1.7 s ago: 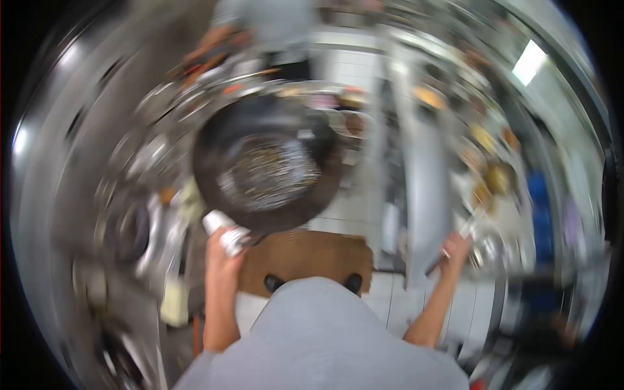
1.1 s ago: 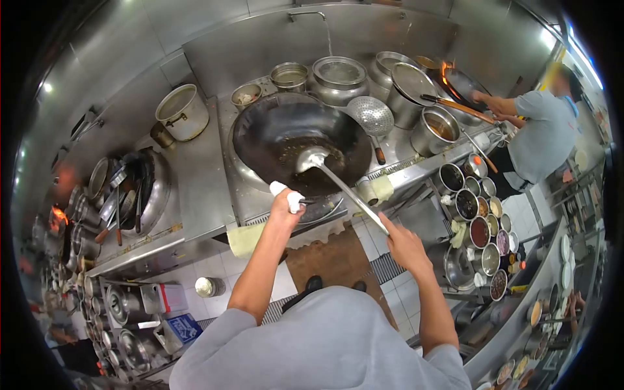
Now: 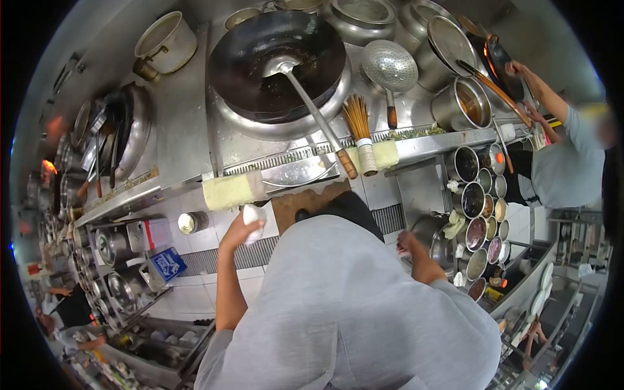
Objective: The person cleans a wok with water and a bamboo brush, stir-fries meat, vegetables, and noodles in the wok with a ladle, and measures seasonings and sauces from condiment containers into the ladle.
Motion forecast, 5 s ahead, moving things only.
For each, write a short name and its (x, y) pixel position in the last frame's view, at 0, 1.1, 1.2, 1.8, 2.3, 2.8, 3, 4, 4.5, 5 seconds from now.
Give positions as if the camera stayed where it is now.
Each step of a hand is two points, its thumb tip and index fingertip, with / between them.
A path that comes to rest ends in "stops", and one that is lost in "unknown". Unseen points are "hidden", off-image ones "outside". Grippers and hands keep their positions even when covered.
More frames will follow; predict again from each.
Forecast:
long steel ladle: (309, 107) (315, 63) (343, 40) (366, 27) (374, 51) (377, 84) (396, 72) (388, 63) (384, 31) (392, 64)
white cloth: (253, 220) (244, 243) (242, 252) (233, 269) (265, 125) (254, 132) (216, 215) (275, 325) (305, 319) (297, 317)
left hand: (260, 220)/(254, 211) (249, 236)/(244, 233) (245, 243)/(242, 240) (219, 264)/(226, 254) (249, 114)/(265, 114) (245, 118)/(254, 119) (212, 205)/(215, 197) (282, 319)/(274, 319) (311, 314)/(305, 309) (296, 311)/(298, 305)
right hand: (395, 237)/(395, 236) (332, 107)/(326, 108) (356, 79)/(349, 79) (387, 27)/(386, 29) (407, 65)/(388, 68) (432, 123)/(428, 105) (454, 102)/(452, 89) (404, 88)/(405, 89) (397, 34)/(392, 37) (440, 85)/(432, 84)

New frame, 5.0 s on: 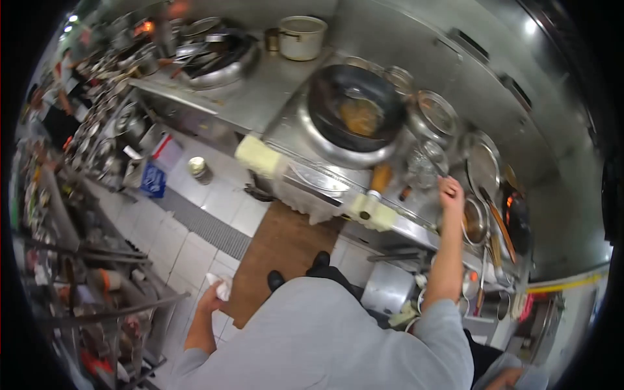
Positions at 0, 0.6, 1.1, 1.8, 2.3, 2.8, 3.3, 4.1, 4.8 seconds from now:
long steel ladle: (427, 151) (464, 155) (461, 142) (444, 175) (453, 141) (432, 111) (418, 158) (414, 190) (414, 190)
white cloth: (219, 287) (406, 180) (430, 182) (430, 169) (420, 187) (262, 271) (226, 320) (216, 284) (212, 245)
bamboo wok brush: (376, 189) (376, 189) (376, 189) (376, 189) (376, 189) (376, 189) (376, 189) (385, 185) (352, 107)
perforated steel skimmer: (424, 167) (424, 167) (424, 162) (431, 144) (426, 160) stops
left hand: (224, 280)/(229, 279) (409, 176)/(409, 181) (434, 179)/(434, 183) (432, 170)/(428, 162) (424, 183)/(424, 186) (271, 266)/(265, 259) (235, 321)/(234, 316) (223, 281)/(218, 278) (217, 241)/(217, 241)
right hand: (450, 174)/(444, 171) (453, 174)/(453, 176) (465, 150)/(463, 149) (428, 214)/(435, 209) (450, 150)/(450, 153) (451, 124)/(446, 123) (394, 171)/(412, 170) (376, 191)/(385, 192) (363, 104)/(365, 94)

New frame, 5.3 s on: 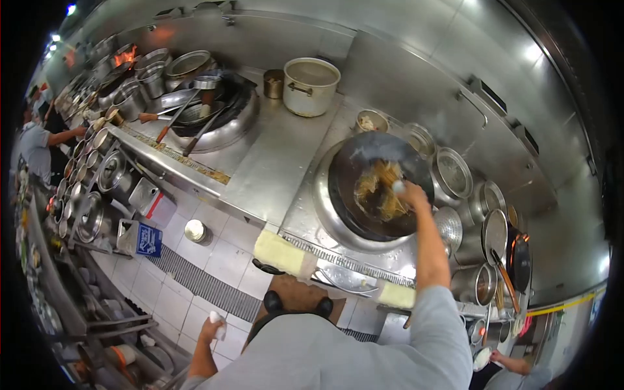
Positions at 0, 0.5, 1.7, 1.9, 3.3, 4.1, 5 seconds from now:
black wok: (381, 185) (381, 185) (381, 185) (381, 185) (386, 193) (426, 169) (385, 187)
white cloth: (217, 325) (225, 317) (237, 331) (243, 324) (243, 318) (238, 320) (241, 336)
bamboo wok brush: (390, 180) (395, 180) (437, 240) (408, 265) stops
left hand: (222, 321)/(221, 317) (232, 318)/(223, 310) (251, 332)/(246, 330) (248, 326)/(242, 319) (253, 324)/(252, 317) (253, 325)/(250, 320) (247, 334)/(247, 333)
right hand: (396, 198)/(402, 183) (402, 203)/(410, 189) (433, 255)/(442, 246) (401, 279)/(413, 268) (382, 245)/(388, 243) (439, 222)/(441, 224) (395, 252)/(403, 245)

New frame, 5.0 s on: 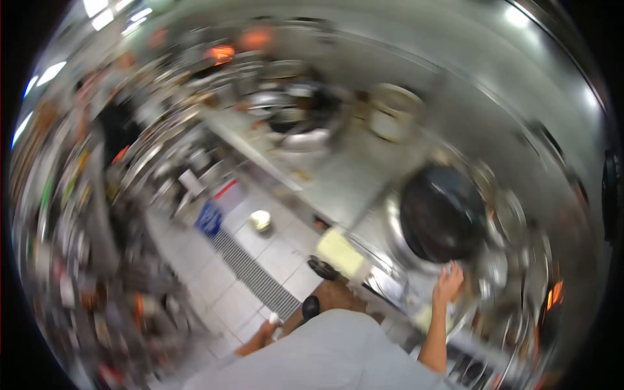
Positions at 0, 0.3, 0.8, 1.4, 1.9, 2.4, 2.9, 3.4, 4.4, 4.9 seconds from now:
long steel ladle: (470, 312) (468, 313) (512, 262) (513, 245) (492, 272) (442, 269) (469, 315) (481, 312) stops
white cloth: (274, 323) (270, 300) (299, 291) (275, 364) (256, 312) (258, 357) (244, 339) (275, 334) (343, 247) (343, 243)
bamboo wok brush: (450, 297) (450, 297) (450, 297) (450, 297) (450, 297) (450, 297) (450, 297) (454, 294) (441, 209) (441, 209)
left hand: (281, 322)/(280, 321) (283, 305)/(283, 302) (316, 300)/(312, 294) (289, 368)/(285, 364) (258, 314)/(255, 311) (262, 360)/(262, 358) (257, 338)/(255, 334) (293, 339)/(287, 333) (347, 258)/(347, 237) (359, 259)/(361, 237)
right hand: (443, 269)/(451, 264) (445, 338)/(449, 341) (504, 278)/(499, 276) (515, 251)/(513, 255) (505, 275)/(498, 278) (421, 296)/(441, 283) (444, 329)/(461, 324) (447, 306)/(454, 303) (446, 225)/(451, 214) (448, 224)/(456, 211)

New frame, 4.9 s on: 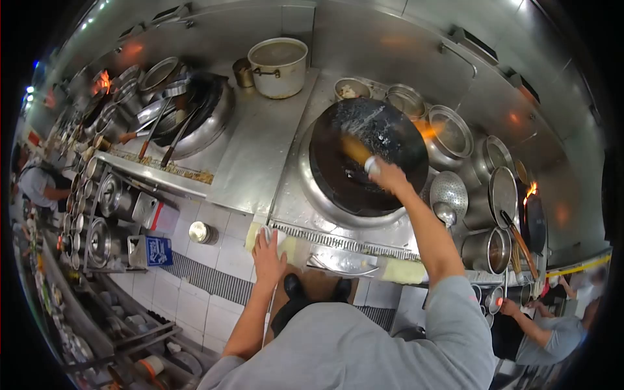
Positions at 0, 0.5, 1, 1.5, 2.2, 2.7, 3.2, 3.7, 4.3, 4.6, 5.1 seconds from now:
black wok: (369, 156) (369, 156) (371, 158) (365, 156) (369, 155) (371, 160) (364, 178) (398, 183) (391, 215) (391, 210) (383, 163)
bamboo wok brush: (363, 156) (365, 176) (399, 148) (375, 145) (346, 129) (432, 183) (396, 196) (392, 243) (431, 192) (439, 186) (421, 274)
left hand: (285, 252)/(275, 229) (360, 231)/(363, 207) (367, 222)/(365, 215) (368, 223)/(364, 221) (356, 237)/(363, 213) (375, 227)/(376, 215) (344, 246)/(337, 246) (397, 217)/(385, 215) (355, 245)/(344, 256) (354, 240)/(343, 250) (346, 216)/(347, 204)
right hand: (374, 173)/(380, 155) (378, 187)/(381, 165) (402, 167)/(406, 149) (381, 165)/(390, 148) (348, 148)/(362, 135) (444, 204)/(449, 181) (411, 230)/(419, 205) (411, 260)/(404, 238) (441, 209)/(452, 192) (438, 213)/(448, 197) (411, 288)/(423, 279)

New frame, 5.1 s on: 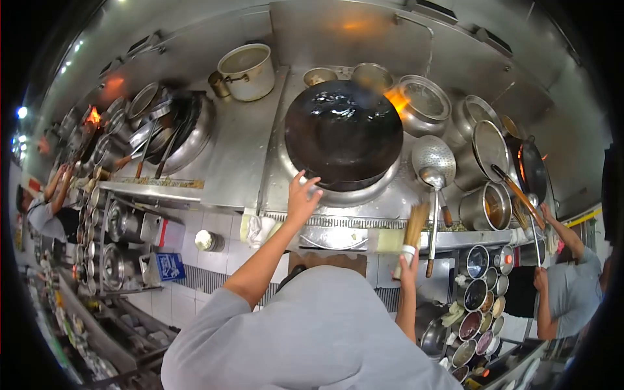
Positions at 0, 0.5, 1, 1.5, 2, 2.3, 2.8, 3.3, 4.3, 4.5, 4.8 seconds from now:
black wok: (343, 133) (315, 159) (334, 164) (336, 162) (329, 165) (326, 168) (319, 165) (321, 158) (353, 138) (350, 132) (346, 133)
long steel ladle: (435, 214) (435, 214) (435, 214) (435, 214) (435, 214) (435, 214) (435, 214) (435, 214) (440, 203) (431, 195) (374, 201)
bamboo wok brush: (412, 239) (406, 195) (319, 146) (398, 174) (343, 168) (343, 127) (344, 176) (425, 175) (406, 207) stops
left hand: (318, 188)/(317, 177) (262, 170)/(271, 184) (293, 172)/(289, 194) (277, 138)/(277, 162) (266, 141)/(269, 166) (269, 155)/(271, 180) (271, 153)/(271, 177) (266, 149)/(272, 166) (348, 208)/(352, 182) (344, 205)/(350, 178) (337, 206)/(344, 181)
right hand: (403, 253)/(416, 243) (395, 232)/(413, 211) (327, 172)/(340, 156) (381, 199)/(398, 183) (364, 202)/(369, 175) (334, 140)/(342, 137) (347, 192)/(352, 181) (420, 182)/(418, 186) (428, 233)/(428, 231) (416, 234)/(423, 228) (386, 254)/(393, 244)

